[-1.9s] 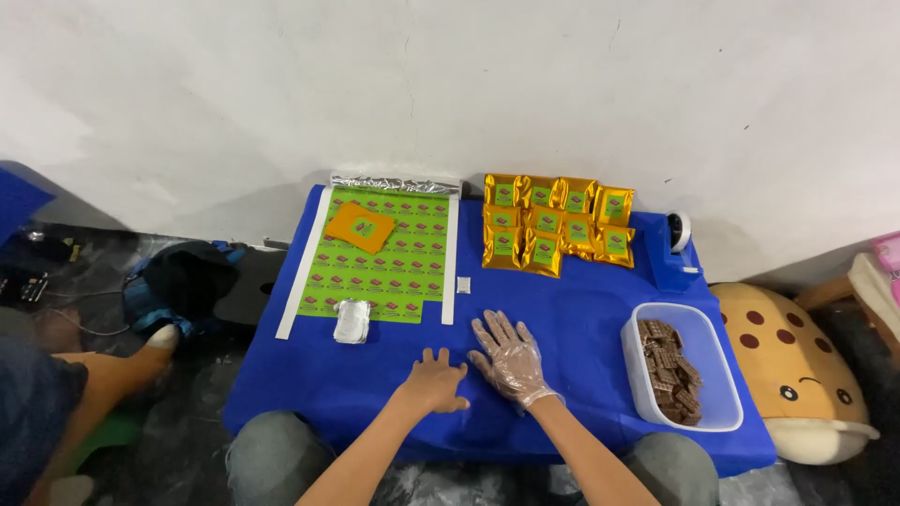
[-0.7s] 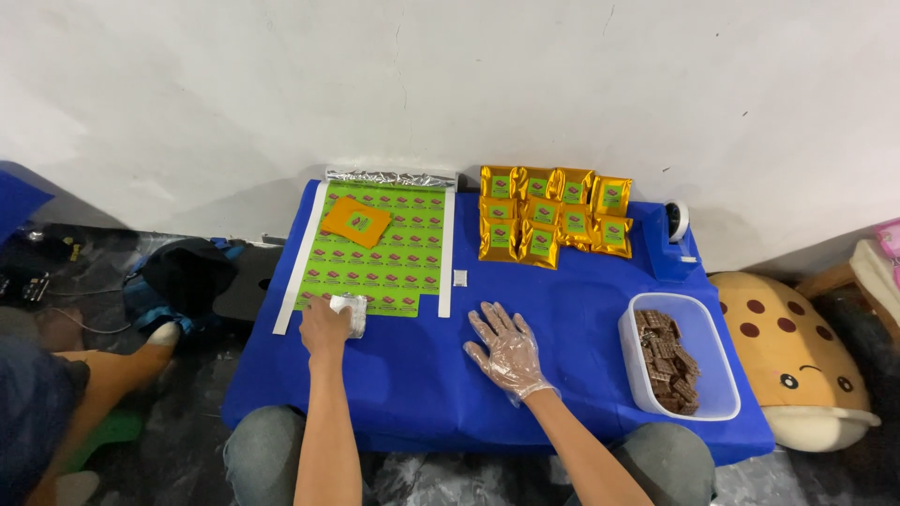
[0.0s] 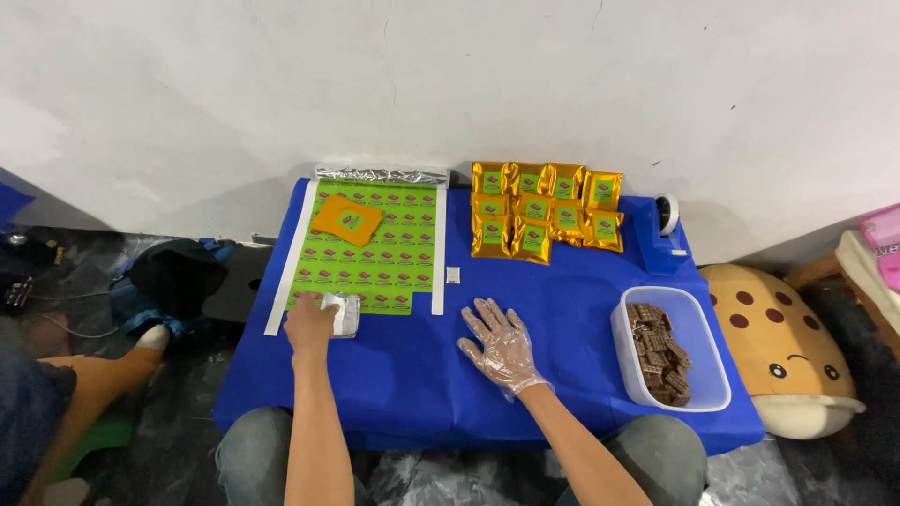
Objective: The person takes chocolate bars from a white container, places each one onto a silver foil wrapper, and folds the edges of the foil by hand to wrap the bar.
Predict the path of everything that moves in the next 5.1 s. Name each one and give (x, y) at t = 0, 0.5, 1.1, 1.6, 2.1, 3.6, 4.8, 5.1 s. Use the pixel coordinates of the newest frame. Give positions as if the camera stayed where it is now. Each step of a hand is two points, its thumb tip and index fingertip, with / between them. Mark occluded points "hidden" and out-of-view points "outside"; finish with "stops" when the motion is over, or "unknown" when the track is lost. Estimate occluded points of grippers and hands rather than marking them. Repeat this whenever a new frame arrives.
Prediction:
silver foil wrapper: (339, 312) (438, 322) (469, 322) stops
left hand: (336, 308)/(319, 301) (444, 315)/(429, 307) (471, 333)/(459, 312) (471, 339)/(474, 323) (470, 333)/(468, 311) (471, 330)/(466, 307) stops
right hand: (462, 341)/(465, 311) (460, 331)/(468, 313) (474, 313)/(479, 314) (477, 308)/(481, 315) (470, 317)/(479, 322) (647, 301)/(645, 299) (644, 294)/(646, 289) (539, 304)/(547, 302)

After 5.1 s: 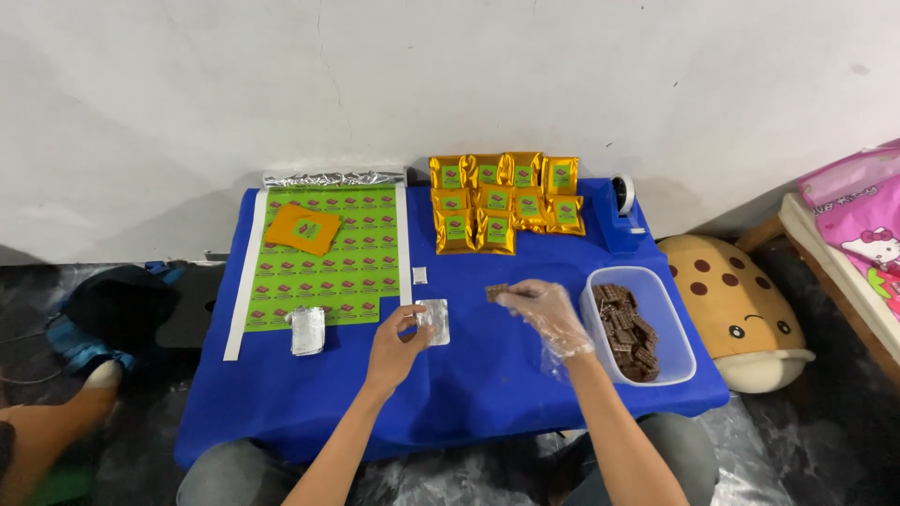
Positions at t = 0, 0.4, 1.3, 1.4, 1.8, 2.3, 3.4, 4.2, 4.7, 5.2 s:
brown chocolate bar: (496, 292) (437, 317) stops
left hand: (430, 327)/(427, 309) (421, 325)/(415, 305) (427, 327)/(413, 302) (427, 327)/(413, 303) (428, 330)/(423, 314) (429, 330)/(424, 316) (430, 330)/(426, 340) stops
right hand: (500, 299)/(509, 296) (438, 316)/(449, 318) (433, 330)/(442, 324) stops

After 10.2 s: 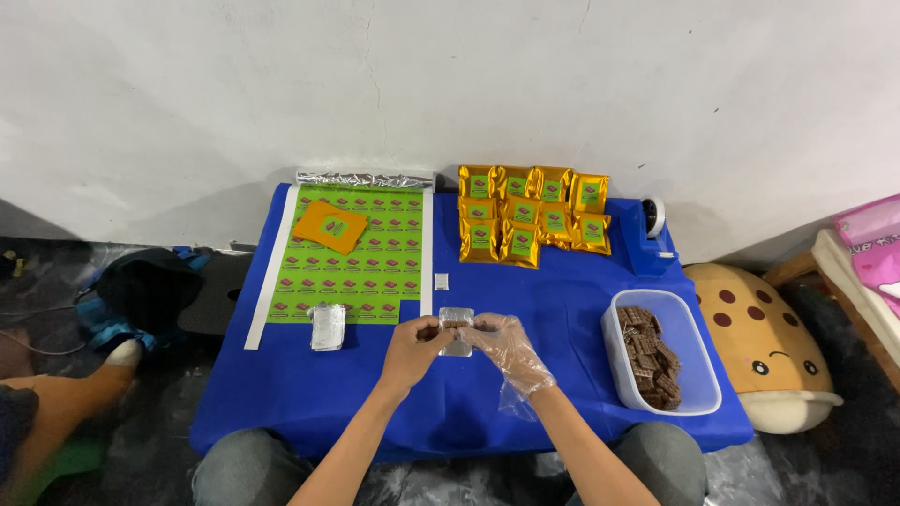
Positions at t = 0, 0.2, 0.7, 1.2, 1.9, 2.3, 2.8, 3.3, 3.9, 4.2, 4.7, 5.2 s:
silver foil wrapper: (456, 332) (457, 332) (458, 333) (456, 331) (459, 333) (457, 333) (456, 338) (455, 341) (459, 347) (460, 351) (459, 356) (452, 365)
brown chocolate bar: (456, 325) (457, 326) (458, 326) (456, 324) (459, 327) (457, 328) (456, 329) (457, 330) (465, 341) (464, 347) (464, 354) (456, 366)
left hand: (453, 330)/(451, 336) (455, 332)/(452, 336) (457, 332)/(452, 337) (456, 331)/(448, 341) (456, 332)/(449, 342) (457, 331)/(450, 342) (453, 329)/(452, 335) (453, 334)/(459, 323) (455, 339)/(462, 331) (456, 346)/(463, 335) (451, 350)/(461, 343) (449, 361)/(456, 328)
right hand: (458, 333)/(468, 337) (458, 332)/(468, 338) (458, 334)/(466, 335) (460, 331)/(466, 333) (459, 332)/(468, 336) (460, 332)/(469, 333) (457, 330)/(462, 324) (459, 333)/(461, 320) (472, 315)/(468, 333) (464, 329)/(467, 339) (465, 341)/(468, 349) (462, 359)/(463, 364)

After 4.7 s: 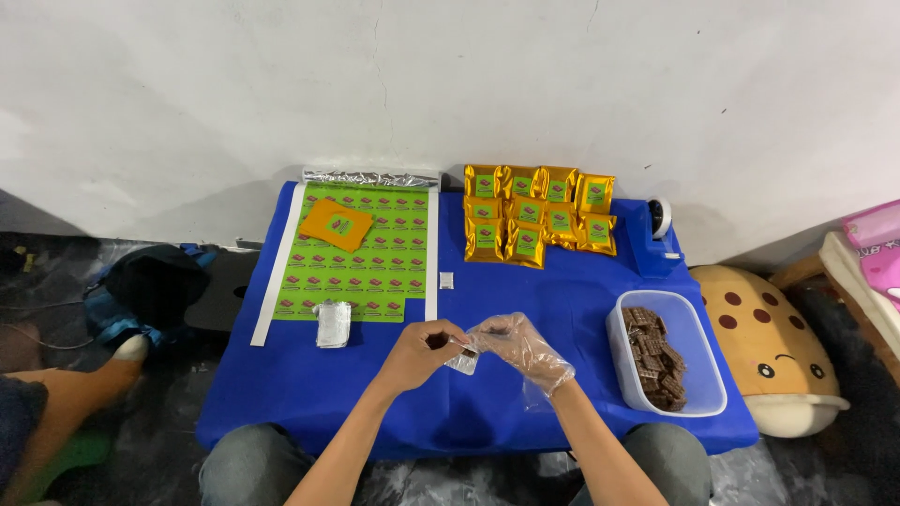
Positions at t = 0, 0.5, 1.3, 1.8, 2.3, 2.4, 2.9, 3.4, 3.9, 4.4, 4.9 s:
silver foil wrapper: (464, 354) (456, 363) (447, 347) (445, 347) (443, 347) (443, 347) (447, 340) (444, 338) (425, 322) (443, 334) (443, 331)
brown chocolate bar: (468, 353) (460, 364) (450, 347) (447, 347) (445, 345) (444, 344) (438, 339) (432, 334) (427, 329) hidden hidden
left hand: (455, 349)/(465, 341) (454, 359)/(460, 326) (461, 328)/(463, 328) (455, 324)/(459, 328) (454, 320)/(455, 330) (451, 316)/(454, 328) (464, 324)/(467, 333) (461, 323)/(465, 330) (436, 305)/(443, 307) (458, 322)/(464, 323) (453, 319)/(460, 320)
right hand: (470, 339)/(473, 348) (467, 358)/(468, 362) (455, 340)/(461, 343) (453, 342)/(459, 344) (450, 342)/(456, 347) (450, 344)/(456, 348) (457, 335)/(463, 344) (450, 346)/(457, 360) (450, 359)/(452, 359) (450, 348)/(457, 354) (457, 350)/(462, 349)

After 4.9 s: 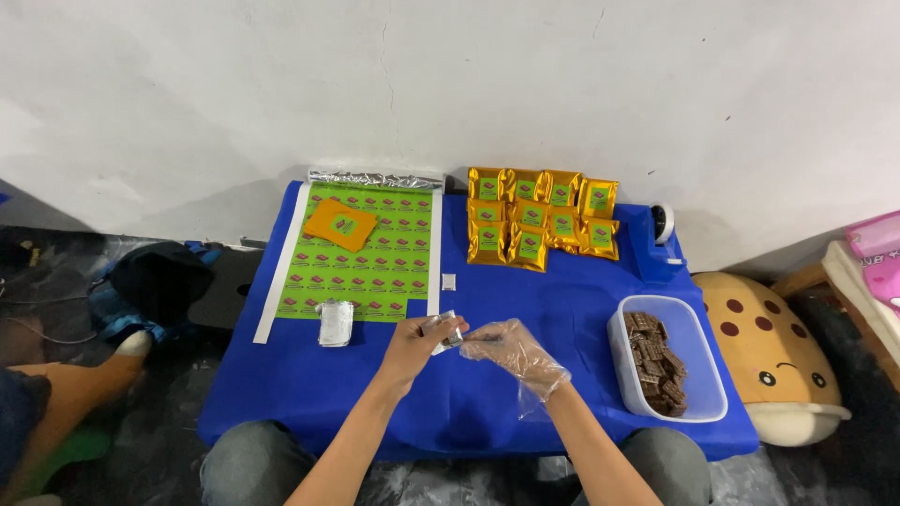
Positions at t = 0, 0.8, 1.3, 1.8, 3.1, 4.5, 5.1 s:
silver foil wrapper: (446, 333) (447, 340) (438, 330) (448, 332) (465, 346) stops
left hand: (455, 321)/(462, 323) (462, 328)/(466, 332) (449, 316)/(456, 319) (457, 319)/(464, 316) (451, 334)/(452, 339) (451, 341)/(448, 351) (449, 341)/(448, 346)
right hand: (459, 352)/(465, 351) (451, 359)/(462, 365) (453, 368)/(461, 372) (454, 338)/(457, 344) (470, 339)/(476, 347) stops

